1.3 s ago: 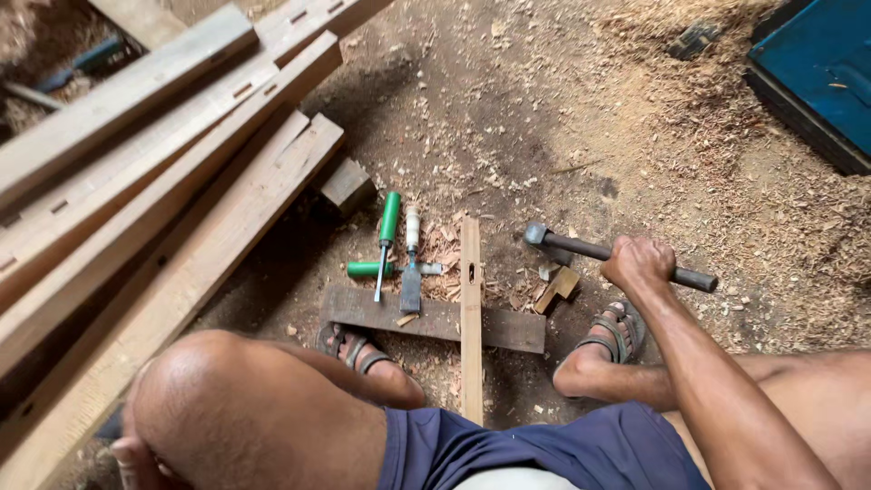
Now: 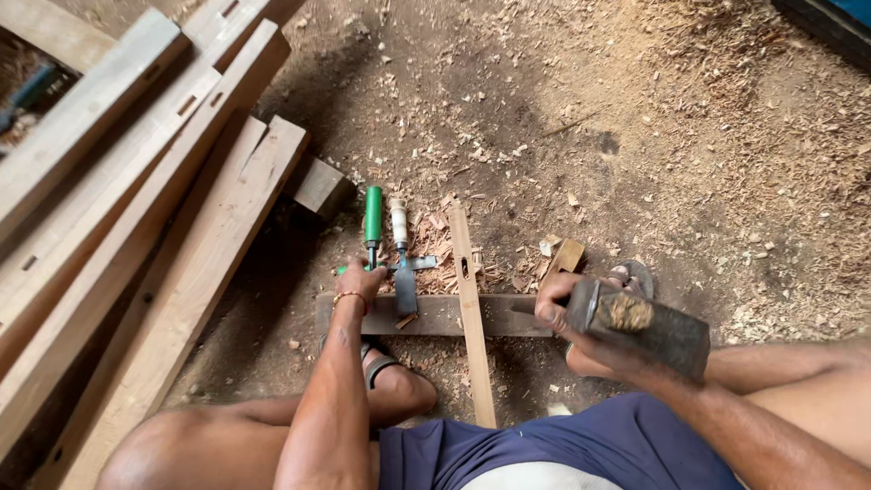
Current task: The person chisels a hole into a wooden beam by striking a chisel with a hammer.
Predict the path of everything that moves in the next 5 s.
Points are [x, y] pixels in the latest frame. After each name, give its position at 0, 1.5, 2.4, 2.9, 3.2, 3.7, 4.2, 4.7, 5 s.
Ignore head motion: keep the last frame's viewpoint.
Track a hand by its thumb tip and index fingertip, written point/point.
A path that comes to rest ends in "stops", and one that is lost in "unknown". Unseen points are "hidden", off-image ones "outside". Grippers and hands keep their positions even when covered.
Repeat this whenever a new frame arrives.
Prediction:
green-handled narrow chisel: [373, 231] [438, 244] [459, 275] [460, 274] [464, 278] [476, 282] [432, 272] [477, 284] [478, 285]
adze-shaped hammer with wooden handle: [615, 321] [611, 330] [608, 328] [610, 325] [610, 326] [608, 325] [606, 325] [607, 330] [641, 264]
left hand: [384, 270]/[365, 261] [463, 268]/[448, 244] [475, 299]/[474, 276] [478, 296]/[474, 274] [481, 296]/[476, 277] [487, 311]/[488, 284] [455, 303]/[450, 285] [487, 314]/[489, 285] [484, 316]/[486, 292]
right hand: [539, 314]/[542, 315] [526, 341]/[534, 334] [525, 341]/[532, 335] [526, 338]/[534, 333] [524, 339]/[531, 335] [523, 337]/[530, 330] [520, 339]/[527, 336] [518, 346]/[525, 339] [558, 306]/[568, 301]

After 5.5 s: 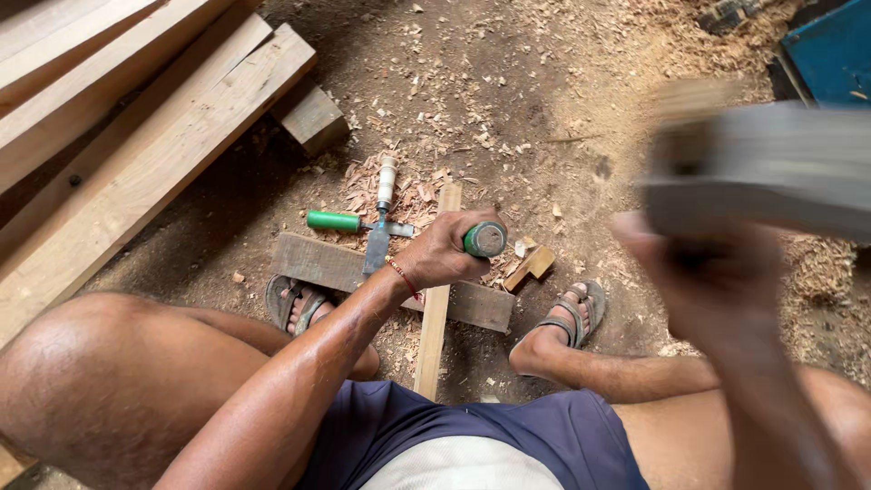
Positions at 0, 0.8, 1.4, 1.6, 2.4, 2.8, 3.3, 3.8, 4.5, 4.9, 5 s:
green-handled narrow chisel: [483, 241] [488, 235] [491, 238] [485, 237] [477, 246] [475, 245] [513, 210] [488, 186] [495, 188] [497, 189] [500, 196]
adze-shaped hammer with wooden handle: [735, 177] [781, 277] [774, 297] [646, 174] [717, 280] [659, 282] [569, 377] [576, 335] stops
left hand: [485, 265]/[498, 240] [484, 264]/[502, 237] [485, 266]/[502, 244] [486, 272]/[503, 243] [477, 275]/[484, 251] [481, 275]/[488, 255] [540, 231]/[525, 205] [525, 210]/[506, 195] [530, 216]/[518, 193] [532, 218]/[513, 200] [532, 222]/[517, 201]
right hand: [629, 235]/[638, 221] [626, 240]/[637, 234] [616, 257]/[626, 248] [595, 226]/[605, 225] [619, 248]/[628, 234] [552, 278]/[565, 253] [500, 364]/[503, 347] [501, 322]/[506, 317] [502, 331]/[508, 325] stops

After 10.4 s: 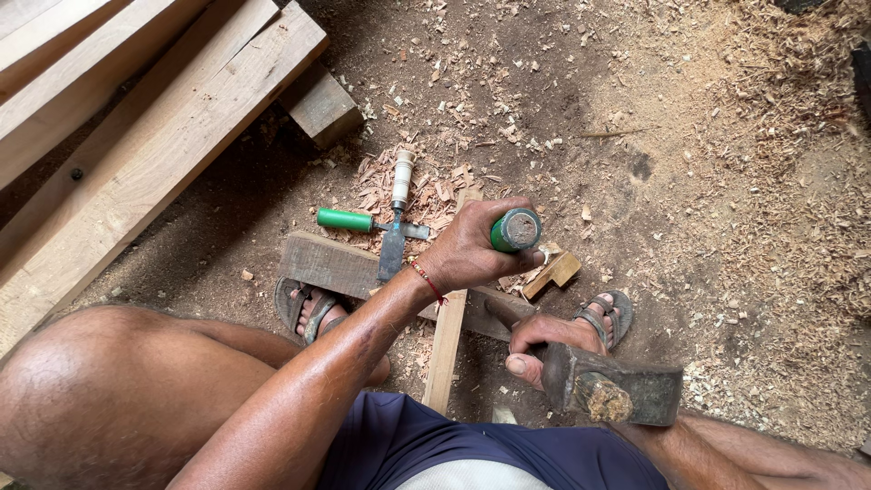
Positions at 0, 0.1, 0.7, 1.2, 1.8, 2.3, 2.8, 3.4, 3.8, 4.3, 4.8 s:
green-handled narrow chisel: [514, 231] [514, 231] [514, 230] [514, 231] [515, 233] [518, 237] [498, 223] [512, 250] [515, 263] [499, 271] [494, 268]
adze-shaped hammer with wooden handle: [596, 384] [596, 383] [596, 383] [596, 382] [597, 383] [595, 383] [593, 382] [591, 389] [651, 269] [632, 286] [606, 271]
left hand: [544, 263]/[529, 238] [543, 262]/[529, 238] [541, 262]/[528, 237] [542, 262]/[528, 237] [540, 265]/[528, 240] [542, 272]/[537, 245] [525, 261]/[517, 240] [532, 282]/[525, 256] [531, 288]/[528, 266] [524, 294]/[533, 266] [521, 293]/[533, 263]
right hand: [511, 367]/[517, 358] [510, 367]/[516, 358] [511, 366]/[517, 356] [510, 366]/[517, 355] [511, 365]/[515, 357] [510, 366]/[515, 356] [509, 366]/[517, 358] [505, 368]/[512, 356] [580, 302]/[590, 277] [590, 300]/[596, 286] [573, 295]/[591, 281]

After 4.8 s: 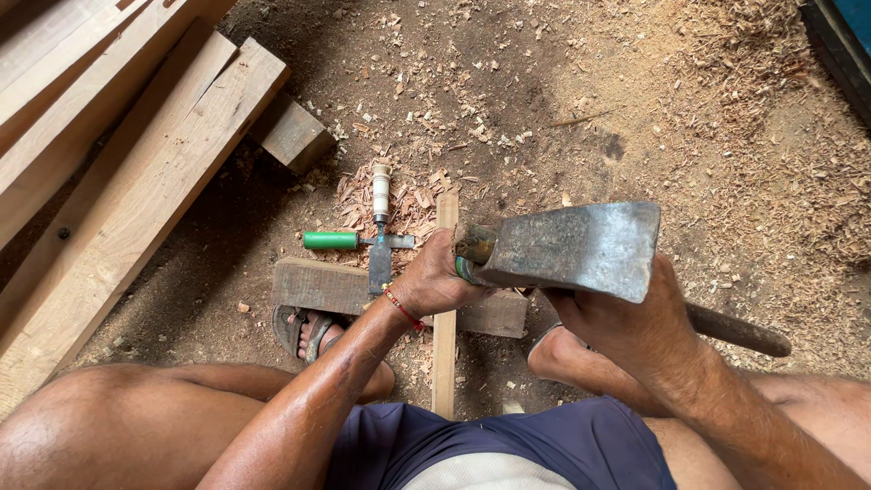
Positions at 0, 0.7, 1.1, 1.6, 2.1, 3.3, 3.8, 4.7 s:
green-handled narrow chisel: [468, 268] [474, 269] [465, 277] [466, 279] [462, 278] [473, 245] [447, 180] [448, 213]
adze-shaped hammer with wooden handle: [572, 256] [637, 273] [561, 249] [563, 247] [543, 254] [599, 364] [562, 382] [557, 395]
left hand: [498, 289]/[505, 257] [497, 291]/[505, 255] [490, 297]/[489, 275] [485, 302]/[480, 284] [481, 302]/[486, 284] [512, 268]/[498, 243] [505, 190]/[474, 185] [497, 231]/[473, 222]
right hand: [543, 285]/[558, 269] [563, 289]/[580, 260] [537, 294]/[550, 260] [539, 308]/[548, 264] [533, 318]/[539, 266] [505, 352]/[519, 337] [484, 386]/[497, 372] [477, 405]/[499, 390]

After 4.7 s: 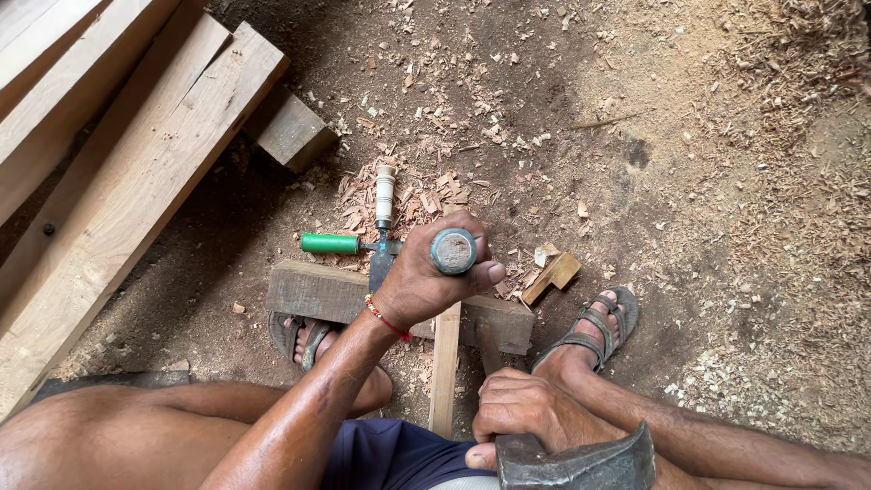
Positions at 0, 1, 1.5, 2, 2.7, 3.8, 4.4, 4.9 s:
green-handled narrow chisel: [453, 252] [479, 295] [474, 290] hidden hidden [461, 231] [511, 277] [520, 282]
adze-shaped hammer with wooden handle: [558, 463] [659, 373] [643, 335] [536, 307] [570, 374] [549, 436] [571, 442] [569, 453]
left hand: [504, 275]/[479, 264] [508, 309]/[496, 289] [503, 315]/[506, 280] [501, 318]/[506, 278] [492, 350]/[497, 321] [518, 251]/[488, 237] [539, 315]/[527, 275] [545, 318]/[532, 280]
right hand: [472, 467]/[496, 447] [539, 369]/[554, 346] [563, 334]/[559, 318] [563, 361]/[550, 329] [518, 383]/[521, 341] [468, 455]/[486, 427] [482, 435]/[509, 423] [479, 449]/[505, 433]

